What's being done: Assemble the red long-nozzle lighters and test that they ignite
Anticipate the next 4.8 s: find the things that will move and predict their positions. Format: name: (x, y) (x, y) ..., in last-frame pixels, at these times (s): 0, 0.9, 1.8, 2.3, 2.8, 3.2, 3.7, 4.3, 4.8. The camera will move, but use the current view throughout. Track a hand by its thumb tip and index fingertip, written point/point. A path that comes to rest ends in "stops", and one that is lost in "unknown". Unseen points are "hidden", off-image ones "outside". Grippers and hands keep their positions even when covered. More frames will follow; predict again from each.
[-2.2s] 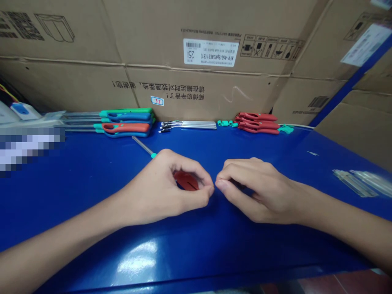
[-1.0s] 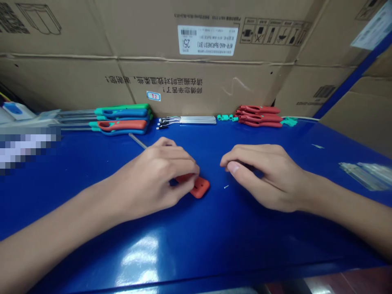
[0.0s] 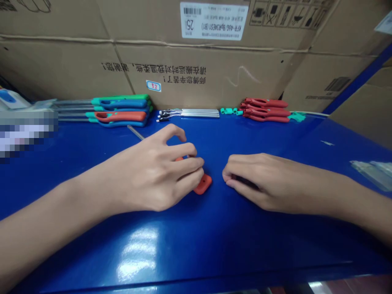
red long-nozzle lighter: (178, 160) (201, 186) (176, 152) (179, 153) (178, 151) stops
purple-handled screwdriver: hidden (233, 176) (232, 176) (231, 175) (231, 174) (231, 173) (228, 173) (227, 172) (230, 174)
small silver screw: (221, 182) (206, 179) (208, 177) (208, 178) (209, 175) hidden hidden hidden hidden
left hand: (202, 175)/(195, 184) (203, 179)/(195, 183) (202, 183)/(194, 185) (202, 183)/(195, 185) (207, 182)/(197, 182) (206, 179)/(194, 181) stops
right hand: (232, 183)/(233, 190) (212, 176)/(211, 184) (215, 174)/(213, 182) (214, 173)/(212, 183) (212, 169)/(213, 180) (214, 169)/(218, 182) (214, 169)/(218, 183) (216, 171)/(221, 183) (218, 173)/(222, 183)

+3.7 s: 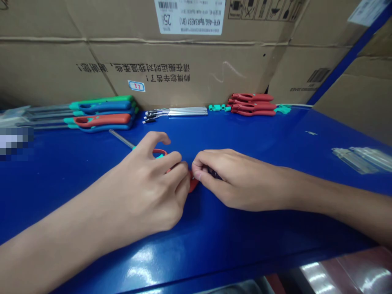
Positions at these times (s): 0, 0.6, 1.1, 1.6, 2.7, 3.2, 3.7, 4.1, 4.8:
red long-nozzle lighter: (160, 154) (161, 152) (161, 152) (161, 152) (161, 153) (159, 152) (178, 181) (185, 186) (188, 183)
purple-handled screwdriver: (213, 172) (211, 171) (214, 173) (215, 174) (217, 175) (214, 176) (214, 176) (215, 176) (222, 170)
left hand: (187, 178)/(182, 182) (189, 178)/(186, 181) (188, 180)/(184, 183) (189, 182)/(184, 186) (190, 186)/(181, 186) (188, 184)/(177, 190) (182, 184)/(183, 190) (185, 180)/(182, 189) (187, 180)/(187, 189)
right hand: (197, 169)/(204, 183) (200, 171)/(205, 182) (202, 173)/(207, 183) (202, 173)/(208, 183) (198, 183)/(202, 188) (201, 180)/(199, 189) (200, 181)/(197, 189) (199, 180)/(194, 187) (213, 187)/(206, 186)

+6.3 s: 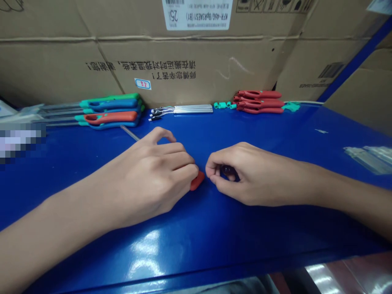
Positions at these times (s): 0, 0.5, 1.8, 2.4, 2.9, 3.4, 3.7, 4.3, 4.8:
purple-handled screwdriver: (227, 171) (226, 168) (219, 167) (218, 166) (219, 166) (221, 166) (220, 168) (217, 169) (221, 174)
left hand: (197, 174)/(191, 182) (195, 174)/(188, 183) (194, 175)/(185, 187) (194, 178)/(185, 190) (192, 180)/(188, 189) (191, 181)/(192, 186) stops
right hand: (216, 177)/(217, 185) (212, 172)/(210, 181) (205, 171)/(203, 181) (204, 171)/(203, 180) (206, 172)/(203, 181) (207, 173)/(204, 180) (205, 173)/(204, 181) (205, 173)/(203, 181) (204, 174)/(200, 181)

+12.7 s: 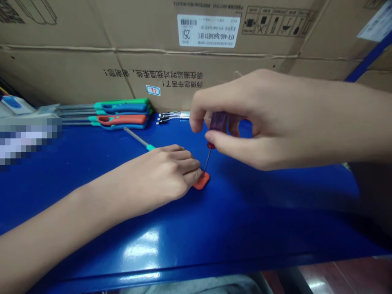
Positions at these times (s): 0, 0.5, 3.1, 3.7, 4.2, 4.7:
red long-nozzle lighter: (199, 180) (202, 181) (178, 164) (185, 159) (185, 159) (178, 156)
right hand: (224, 132)/(207, 138) (228, 138)/(208, 138) (209, 148)/(203, 135) (220, 127)/(206, 136) (213, 131)/(216, 138) (207, 138)/(210, 134)

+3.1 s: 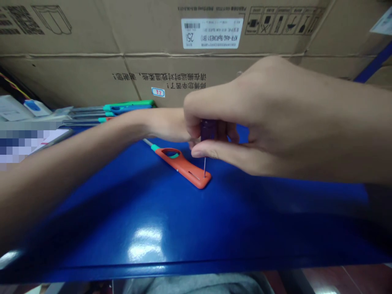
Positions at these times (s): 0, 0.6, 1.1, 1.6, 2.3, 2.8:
red long-nozzle lighter: (178, 163) (185, 158) (185, 159) (179, 155) (197, 179) (193, 177)
purple-handled screwdriver: (207, 139) (211, 133) (212, 136) (210, 136) (216, 139) (215, 142)
right hand: (207, 148)/(202, 136) (218, 128)/(205, 136) (211, 132)/(215, 138) (206, 138)/(210, 134) (225, 144)/(204, 122) (225, 152)/(207, 149)

